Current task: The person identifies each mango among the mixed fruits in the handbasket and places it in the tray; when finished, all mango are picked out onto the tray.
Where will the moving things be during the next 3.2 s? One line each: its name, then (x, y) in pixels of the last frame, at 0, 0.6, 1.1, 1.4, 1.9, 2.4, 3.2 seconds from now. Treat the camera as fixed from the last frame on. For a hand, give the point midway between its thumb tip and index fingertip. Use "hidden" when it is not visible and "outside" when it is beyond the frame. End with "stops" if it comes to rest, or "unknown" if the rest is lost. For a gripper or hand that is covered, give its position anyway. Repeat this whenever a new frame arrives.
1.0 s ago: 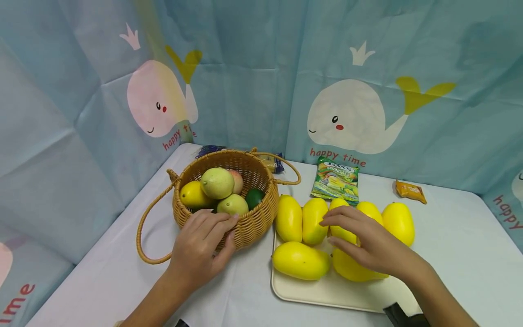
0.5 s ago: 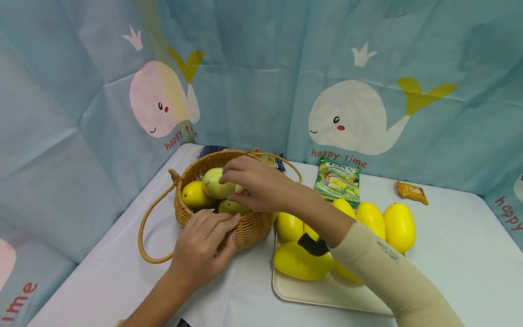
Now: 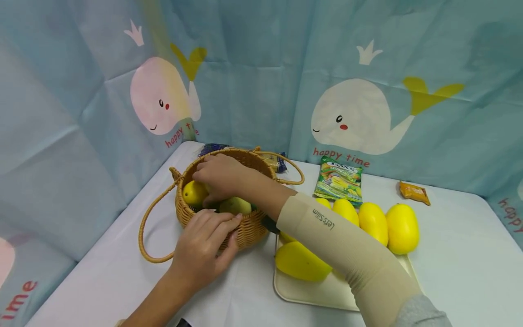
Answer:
yellow mango: (195, 193) (196, 194) (195, 190) (198, 183) (216, 174) (259, 177) (363, 225)
right hand: (192, 194) (186, 193) (184, 191) (188, 181) (212, 165) (255, 163) (367, 208)

